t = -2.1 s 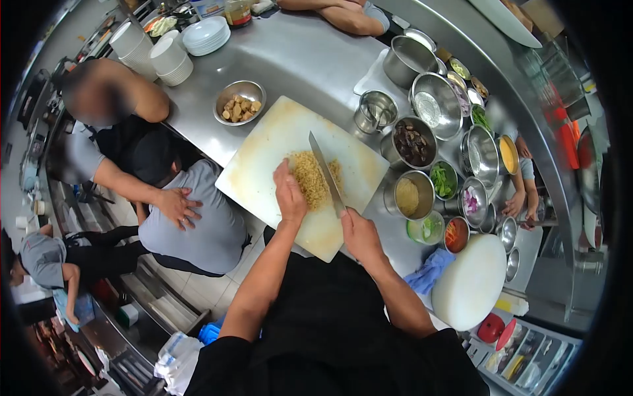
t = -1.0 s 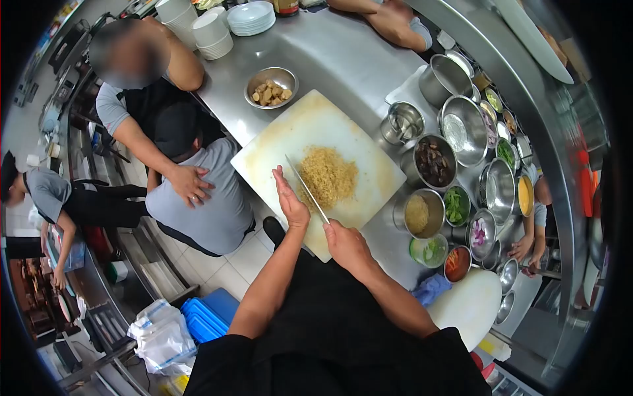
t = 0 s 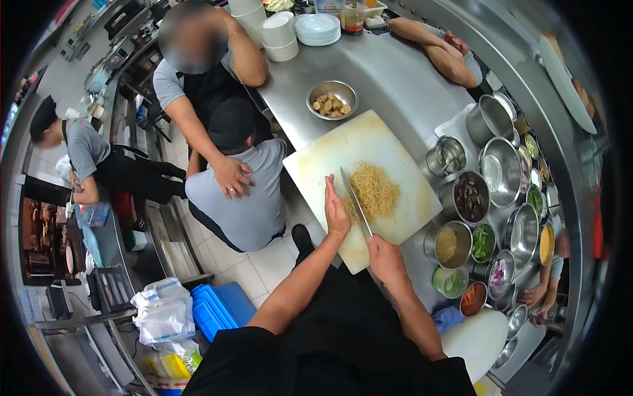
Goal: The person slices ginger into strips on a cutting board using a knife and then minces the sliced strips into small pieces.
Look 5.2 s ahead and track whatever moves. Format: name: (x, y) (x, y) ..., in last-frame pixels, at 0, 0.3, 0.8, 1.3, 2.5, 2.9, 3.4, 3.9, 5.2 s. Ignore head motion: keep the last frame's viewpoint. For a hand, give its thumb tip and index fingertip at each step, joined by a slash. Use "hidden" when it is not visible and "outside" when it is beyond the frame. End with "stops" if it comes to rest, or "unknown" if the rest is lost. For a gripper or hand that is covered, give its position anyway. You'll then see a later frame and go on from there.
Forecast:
steel chef's knife: (358, 206) (366, 199) (375, 200) (375, 197) (378, 197) (371, 201) (385, 201) (389, 203) (393, 201)
right hand: (370, 234)/(370, 236) (376, 232)/(375, 232) (383, 227)/(382, 235) (392, 262)/(392, 261) (385, 231)/(385, 226) (391, 221)/(391, 221) (419, 226)/(420, 222) (372, 213)/(370, 217) (397, 231)/(392, 238)

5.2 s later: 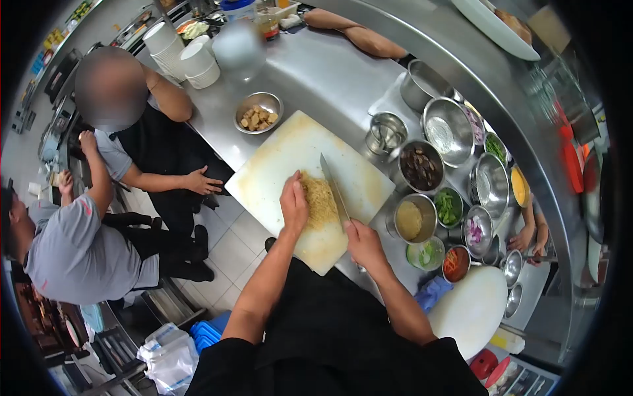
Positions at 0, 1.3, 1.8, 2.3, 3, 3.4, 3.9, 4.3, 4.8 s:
steel chef's knife: (337, 195) (323, 199) (316, 196) (338, 200) (308, 203) (322, 189) (339, 194) (322, 196) (322, 196)
left hand: (298, 179)/(299, 170) (298, 193)/(288, 177) (303, 190)/(294, 176) (310, 185)/(301, 171) (295, 192)/(283, 177) (296, 193)/(287, 177) (322, 178)/(325, 171) (298, 185)/(297, 172) (315, 225)/(286, 194)
right hand: (350, 224)/(348, 231) (339, 222)/(340, 233) (335, 221)/(340, 229) (350, 221)/(350, 234) (326, 222)/(329, 228) (339, 219)/(339, 220) (351, 220)/(350, 223) (336, 226)/(337, 231) (343, 222)/(343, 227)

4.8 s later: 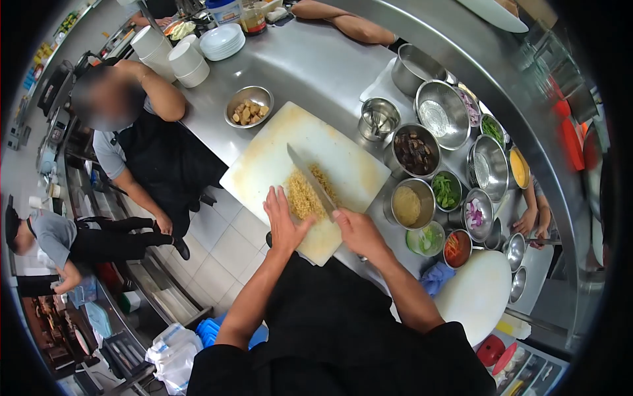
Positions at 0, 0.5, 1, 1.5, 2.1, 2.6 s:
steel chef's knife: (315, 185) (340, 185) (312, 187) (293, 192) (305, 181) (318, 185)
pile of minced ginger: (310, 194) (321, 181) (312, 180) (312, 180) (312, 180) (308, 184)
left hand: (311, 215)/(280, 185) (309, 171)/(302, 160) (284, 175)/(282, 162) (271, 182)/(263, 167) (282, 177)/(274, 165) (292, 166)/(290, 153)
right hand: (338, 210)/(339, 215) (355, 213)/(352, 222) (327, 211)/(329, 217) (310, 216)/(315, 220) (323, 206)/(326, 212) (328, 212)/(330, 218)

